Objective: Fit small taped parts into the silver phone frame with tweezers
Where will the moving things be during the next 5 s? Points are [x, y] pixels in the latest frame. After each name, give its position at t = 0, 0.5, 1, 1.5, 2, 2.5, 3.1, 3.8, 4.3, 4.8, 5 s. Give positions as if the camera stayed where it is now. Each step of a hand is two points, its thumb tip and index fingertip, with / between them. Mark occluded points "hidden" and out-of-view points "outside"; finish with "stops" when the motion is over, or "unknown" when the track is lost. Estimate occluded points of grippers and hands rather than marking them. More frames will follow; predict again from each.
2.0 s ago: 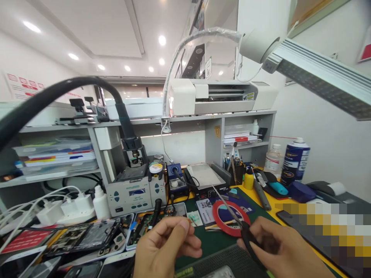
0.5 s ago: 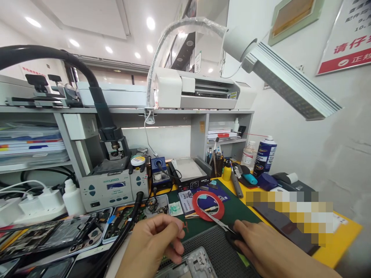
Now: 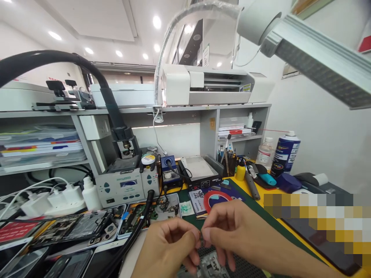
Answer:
small taped phone part: [201, 234] [205, 237] [205, 242] [205, 242] [205, 245] [209, 246] [207, 247] [207, 248] [205, 253] [206, 256] [206, 256]
left hand: [204, 229]/[203, 244] [211, 234]/[207, 251] [213, 236]/[206, 251] [209, 238]/[205, 250] [208, 241]/[205, 253] [214, 244]/[212, 258] [212, 242]/[206, 256] [206, 243]/[206, 259] [205, 250]/[206, 261] [207, 252]/[208, 264] [206, 250]/[208, 266]
right hand: [202, 232]/[204, 239] [207, 238]/[210, 240] [206, 248]/[208, 245] [205, 247]/[207, 244] [206, 250]/[208, 245] [211, 253]/[212, 247] [213, 260]/[208, 247] [208, 253]/[208, 247] [204, 264]/[207, 256] [206, 256]/[208, 260] [205, 255]/[208, 261]

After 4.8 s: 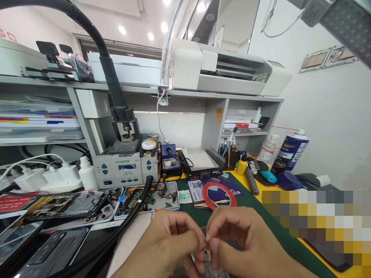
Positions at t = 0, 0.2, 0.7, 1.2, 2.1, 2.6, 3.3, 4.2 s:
small taped phone part: [207, 245] [207, 245] [206, 244] [206, 235] [206, 230] stops
left hand: [209, 241]/[210, 253] [208, 240]/[209, 255] [208, 237]/[208, 250] [209, 230]/[207, 247] [211, 230]/[210, 247] [208, 234]/[204, 243] [208, 226]/[204, 240] [208, 221]/[206, 236]
right hand: [207, 245]/[208, 249] [206, 244]/[209, 250] [214, 250]/[208, 255] [203, 241]/[205, 238] [204, 231]/[207, 236] [201, 237]/[206, 238] [203, 238]/[206, 239] [203, 236]/[209, 240]

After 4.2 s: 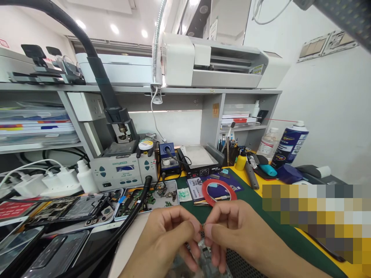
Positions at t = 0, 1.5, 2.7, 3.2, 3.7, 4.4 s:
small taped phone part: [202, 229] [202, 228] hidden hidden [183, 208] [184, 214]
left hand: [204, 220]/[204, 234] [208, 228]/[202, 238] [181, 232]/[183, 242] [181, 225]/[182, 236] [184, 212]/[185, 217] [186, 209]/[183, 227]
right hand: [201, 235]/[207, 237] [202, 232]/[207, 237] [229, 202]/[231, 203] [231, 214]/[232, 210] [229, 217]/[232, 217] [221, 221]/[222, 225]

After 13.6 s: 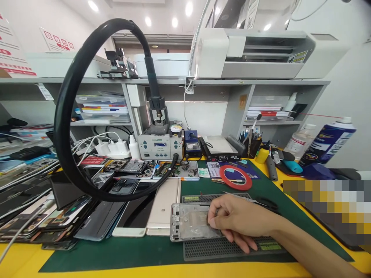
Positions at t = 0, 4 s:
right hand: [210, 225]/[213, 227] [177, 212]/[180, 213]

